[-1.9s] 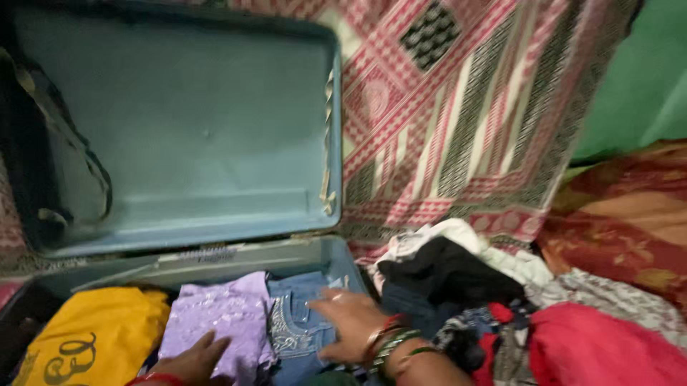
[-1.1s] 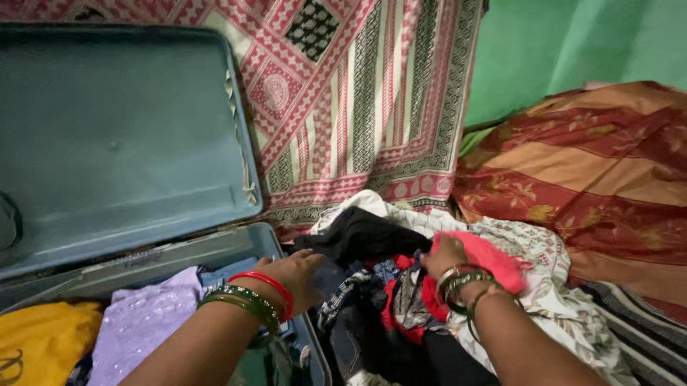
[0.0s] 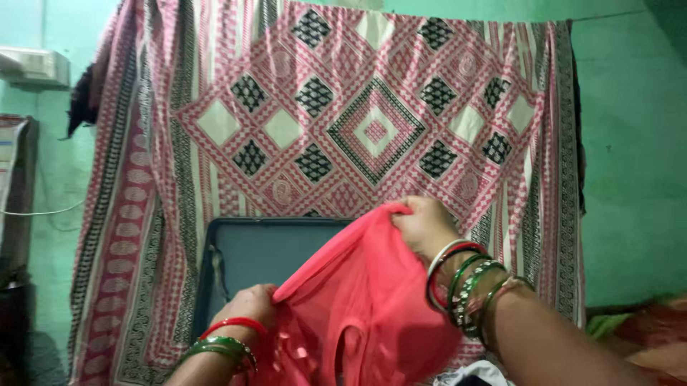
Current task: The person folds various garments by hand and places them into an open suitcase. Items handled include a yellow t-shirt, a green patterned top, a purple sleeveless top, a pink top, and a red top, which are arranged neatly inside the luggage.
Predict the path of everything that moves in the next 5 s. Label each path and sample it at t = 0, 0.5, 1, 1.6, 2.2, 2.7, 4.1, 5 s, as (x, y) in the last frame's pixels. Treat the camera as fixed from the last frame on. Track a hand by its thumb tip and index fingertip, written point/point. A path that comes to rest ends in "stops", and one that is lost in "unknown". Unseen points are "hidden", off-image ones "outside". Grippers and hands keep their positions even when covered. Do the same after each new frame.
coral pink sleeveless top with rosettes: (360, 311) (394, 295) (384, 319) (285, 286) (296, 276) (303, 268) (389, 283) (318, 281)
left hand: (275, 302)/(280, 296) (339, 339)/(352, 258) (341, 212)/(337, 202) (279, 172)/(275, 167) (230, 165)/(246, 145) (188, 161)/(195, 151) (297, 216)/(266, 188) (233, 219)/(227, 211)
right hand: (393, 218)/(390, 209) (399, 186)/(393, 177) (382, 187)/(369, 183) (331, 241)/(324, 221) (380, 178)/(380, 179) (395, 193)/(390, 192) (370, 200)/(374, 167) (408, 166)/(393, 155)

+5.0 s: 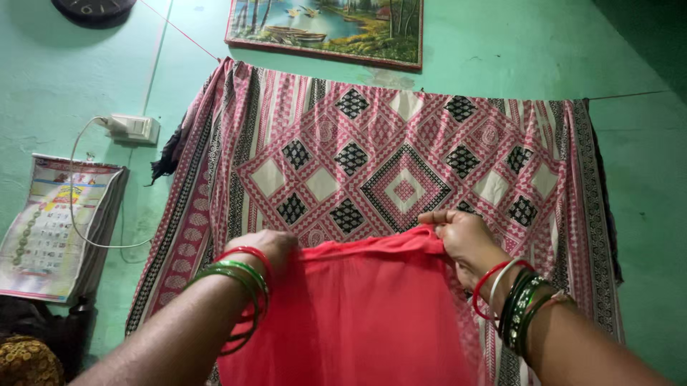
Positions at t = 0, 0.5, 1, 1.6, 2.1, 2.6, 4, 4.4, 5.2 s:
coral pink sleeveless top with rosettes: (360, 322) (345, 311) (336, 305) (352, 306) (363, 306) (365, 295) (335, 283) (339, 314) outside
left hand: (293, 266)/(287, 258) (251, 233)/(250, 228) (261, 184)/(271, 186) (284, 204)/(275, 198) (376, 212)/(383, 209) (379, 218)/(384, 220) (278, 176)/(285, 172) (270, 220)/(269, 217) (257, 289)/(246, 298)
right hand: (434, 231)/(421, 220) (448, 258)/(426, 209) (438, 210)/(431, 215) (436, 226)/(446, 231) (371, 210)/(355, 218) (374, 206)/(360, 193) (436, 185)/(439, 178) (425, 221)/(418, 221) (390, 271)/(388, 269)

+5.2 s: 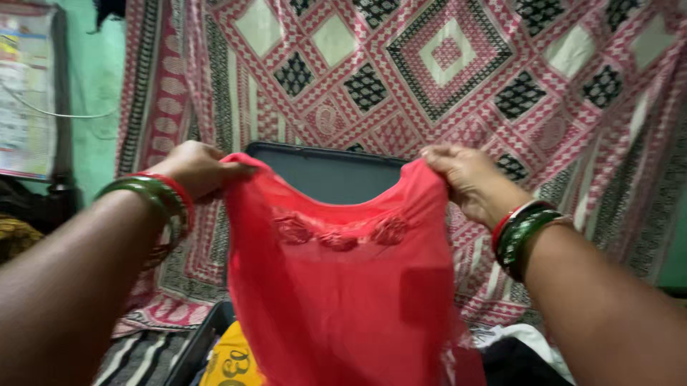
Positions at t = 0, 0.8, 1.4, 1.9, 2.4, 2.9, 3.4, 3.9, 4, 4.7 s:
coral pink sleeveless top with rosettes: (343, 295) (309, 222) (299, 204) (323, 286) (304, 230) (317, 252) (302, 302) (309, 292) (321, 270) (312, 299)
left hand: (246, 170)/(233, 181) (201, 60)/(194, 59) (191, 42)/(206, 33) (188, 108)/(191, 106) (264, 121)/(243, 93) (234, 129)/(218, 83) (222, 126)/(204, 117) (223, 134)/(221, 144) (230, 140)/(225, 149) (196, 113)/(194, 99)
right hand: (428, 154)/(424, 151) (447, 94)/(443, 81) (484, 43)/(476, 41) (468, 127)/(459, 133) (450, 115)/(444, 123) (439, 90)/(436, 94) (417, 103)/(417, 100) (417, 139)/(414, 143) (418, 137)/(415, 142) (440, 131)/(439, 127)

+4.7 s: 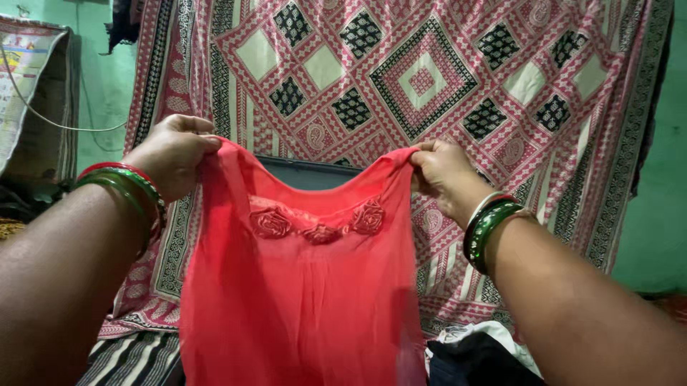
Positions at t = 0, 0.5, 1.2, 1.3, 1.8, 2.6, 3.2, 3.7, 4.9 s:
coral pink sleeveless top with rosettes: (306, 289) (303, 287) (312, 251) (313, 247) (323, 247) (330, 219) (380, 181) (374, 185) (354, 243)
left hand: (215, 139)/(213, 127) (219, 169)/(215, 157) (210, 108)/(200, 102) (212, 105)/(201, 108) (230, 87)/(241, 93) (349, 88)/(352, 86) (377, 154)/(377, 124) (357, 208)/(363, 199) (338, 139)/(351, 155)
right hand: (409, 155)/(409, 151) (395, 167)/(391, 145) (421, 130)/(421, 128) (424, 126)/(424, 126) (449, 123)/(444, 120) (356, 90)/(366, 74) outside outside (388, 127)/(369, 140)

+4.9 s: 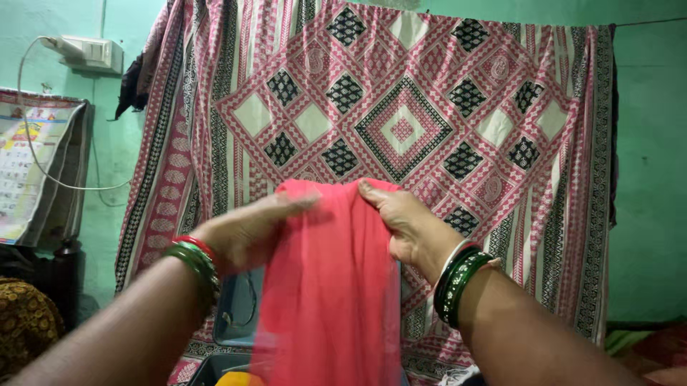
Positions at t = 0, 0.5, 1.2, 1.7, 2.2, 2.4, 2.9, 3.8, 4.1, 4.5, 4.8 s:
coral pink sleeveless top with rosettes: (333, 284) (342, 294) (346, 303) (347, 331) (346, 336) (359, 319) (310, 354) outside outside outside outside
left hand: (313, 194)/(327, 206) (315, 200)/(317, 215) (323, 220)/(319, 212) (313, 292)/(317, 284) (322, 281)/(322, 274) (340, 256)/(346, 254) (277, 336)/(280, 333) outside/(305, 384) outside outside outside
right hand: (359, 180)/(344, 191) (361, 202)/(352, 205) (381, 212)/(390, 196) (372, 278)/(373, 263) (373, 283)/(380, 276) (392, 258)/(392, 254) (330, 348)/(331, 349) outside outside outside outside

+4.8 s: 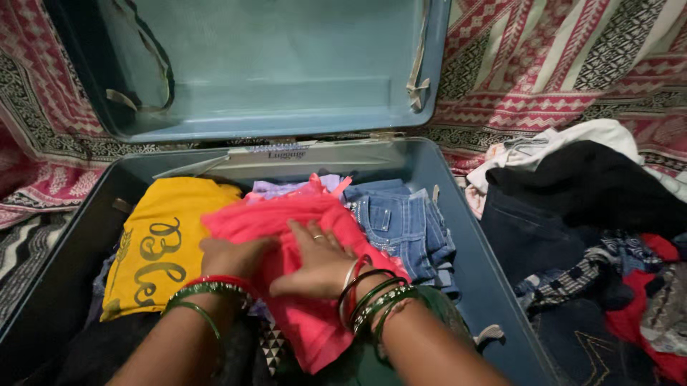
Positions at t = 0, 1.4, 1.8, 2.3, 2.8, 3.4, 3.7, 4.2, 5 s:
coral pink sleeveless top with rosettes: (301, 257) (383, 220) (386, 228) (395, 217) (385, 223) (377, 222) (379, 224) (376, 227) (382, 225)
left hand: (277, 231)/(225, 233) (369, 202)/(363, 197) (365, 201)/(348, 169) (393, 208)/(386, 176) (383, 205)/(366, 183) (388, 222)/(371, 188) (382, 224)/(365, 190) (379, 239)/(364, 203) (378, 288)/(368, 202)
right hand: (273, 288)/(300, 220) (424, 217)/(426, 191) (378, 251)/(390, 196) (385, 269)/(388, 208) (380, 270)/(389, 214) (378, 207)/(394, 183) (375, 218)/(395, 186) (381, 225)/(395, 190) (400, 289)/(397, 199)

